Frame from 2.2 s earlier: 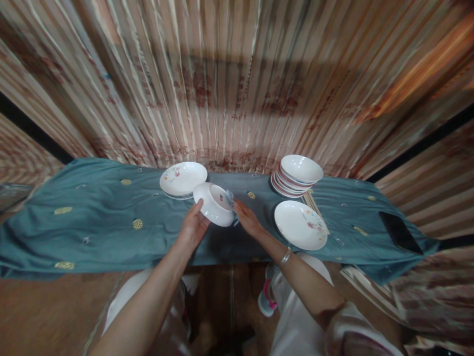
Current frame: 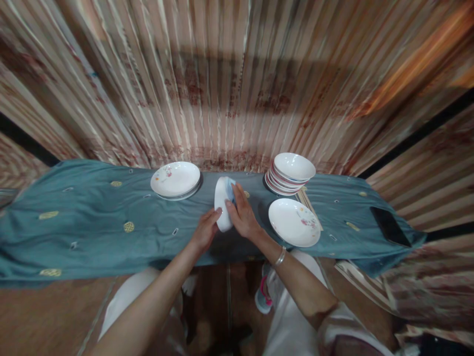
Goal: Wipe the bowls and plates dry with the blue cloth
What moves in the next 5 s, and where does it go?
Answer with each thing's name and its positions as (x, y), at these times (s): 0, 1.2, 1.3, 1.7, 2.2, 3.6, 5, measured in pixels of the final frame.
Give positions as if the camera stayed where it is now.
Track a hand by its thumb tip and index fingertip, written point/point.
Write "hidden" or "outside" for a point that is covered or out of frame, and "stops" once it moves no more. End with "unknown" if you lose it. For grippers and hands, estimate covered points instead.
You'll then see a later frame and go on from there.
blue cloth: (231, 191) (235, 199) (236, 199) (234, 203) (233, 214) (222, 206) (231, 190)
left hand: (226, 209)/(227, 209) (222, 206)/(225, 206) (220, 204)/(224, 205) (216, 200)/(216, 202) (212, 198)/(212, 201) (217, 200)/(220, 203) (223, 205)/(226, 205)
right hand: (227, 203)/(230, 184) (235, 199)/(231, 195) (235, 200)/(230, 197) (235, 202)/(230, 201) (235, 208)/(229, 206) (219, 227)/(222, 202) (229, 202)/(229, 190)

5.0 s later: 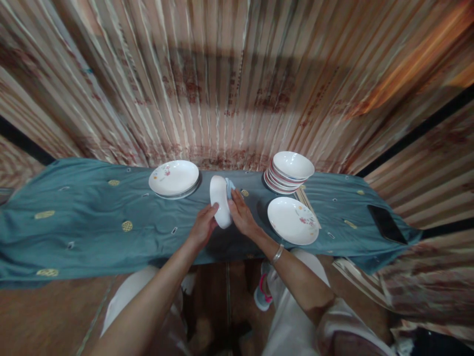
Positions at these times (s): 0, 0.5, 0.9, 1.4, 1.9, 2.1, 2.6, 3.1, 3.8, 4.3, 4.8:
blue cloth: (230, 189) (228, 196) (227, 202) (225, 201) (227, 188) (228, 186) (232, 187) (233, 192) (230, 199) (228, 204) (228, 204)
right hand: (228, 201)/(228, 189) (227, 209)/(229, 197) (224, 218)/(225, 199) (223, 218)/(225, 198) (225, 203)/(227, 187) (225, 198)/(227, 185) (230, 195)/(229, 187) (230, 201)/(230, 194) (229, 211)/(229, 201) (228, 217)/(227, 204) (226, 217)/(225, 201)

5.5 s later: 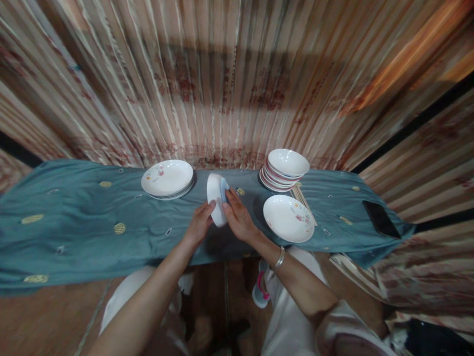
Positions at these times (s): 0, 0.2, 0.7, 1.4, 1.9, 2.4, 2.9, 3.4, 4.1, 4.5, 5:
white floral plate: (217, 200) (218, 200) (218, 200) (217, 200) (214, 200) (214, 199) (221, 199) (238, 201) (226, 208) (227, 211) (226, 212)
blue cloth: (224, 189) (225, 186) (227, 188) (229, 190) (226, 196) (225, 202) (227, 197) (236, 195) (245, 193) (251, 195) (237, 208)
left hand: (218, 202)/(222, 202) (219, 203)/(223, 201) (219, 203)/(223, 201) (218, 202)/(222, 201) (215, 199)/(218, 201) (213, 198)/(215, 201) (223, 202)/(227, 202) (244, 223)/(249, 213) (227, 230)/(240, 221) (223, 233)/(236, 228) (224, 241)/(233, 232)

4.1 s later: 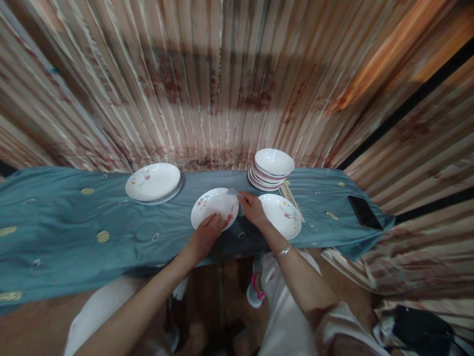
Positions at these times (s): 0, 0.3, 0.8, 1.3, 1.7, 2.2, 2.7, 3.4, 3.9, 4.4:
blue cloth: (233, 194) (238, 196) (226, 210) (225, 211) (222, 205) (206, 204) (196, 215) (211, 236) (226, 229) (229, 210)
left hand: (216, 232)/(229, 223) (213, 235)/(226, 230) (214, 243)/(223, 233) unknown
right hand: (238, 197)/(232, 193) (242, 189)/(237, 187) (230, 203)/(227, 194) (226, 214)/(225, 209) (223, 207)/(221, 203) (208, 210)/(204, 199) (199, 223)/(191, 211) (212, 235)/(203, 234) (227, 229)/(225, 230) (232, 214)/(230, 215)

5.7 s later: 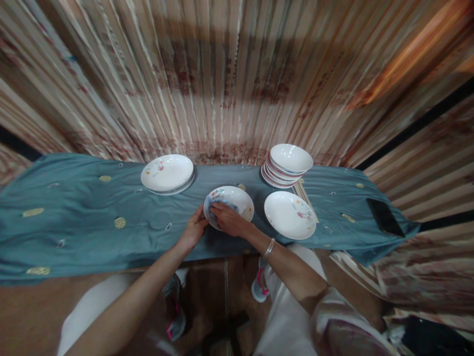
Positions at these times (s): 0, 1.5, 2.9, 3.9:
white floral plate: (229, 209) (228, 208) (294, 211) (293, 212)
blue cloth: (217, 207) (241, 210) (313, 219) (307, 220)
left hand: (212, 221)/(213, 202) (211, 214)/(208, 205) (280, 223)/(271, 202) (280, 229)/(272, 203)
right hand: (217, 219)/(208, 214) (248, 210)/(242, 199) (320, 208)/(309, 203) (316, 208)/(305, 204)

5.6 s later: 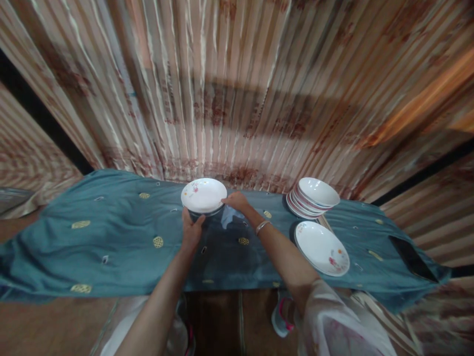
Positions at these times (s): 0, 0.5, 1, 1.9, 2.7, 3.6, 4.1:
blue cloth: (230, 215) (228, 213) (228, 219) (265, 286) (259, 227) (237, 216) (230, 228)
white floral plate: (204, 195) (203, 195) (209, 194) (252, 235) (249, 234) (250, 233) hidden
left hand: (204, 214)/(187, 201) (203, 212)/(187, 199) (203, 212)/(185, 198) (236, 241)/(226, 227) (236, 240)/(228, 225) (235, 239)/(229, 223) unknown
right hand: (221, 200)/(225, 206) (220, 200)/(222, 204) (230, 201)/(231, 210) (271, 254)/(266, 266) (265, 231)/(259, 229) (241, 223)/(234, 212) (235, 238)/(225, 231)

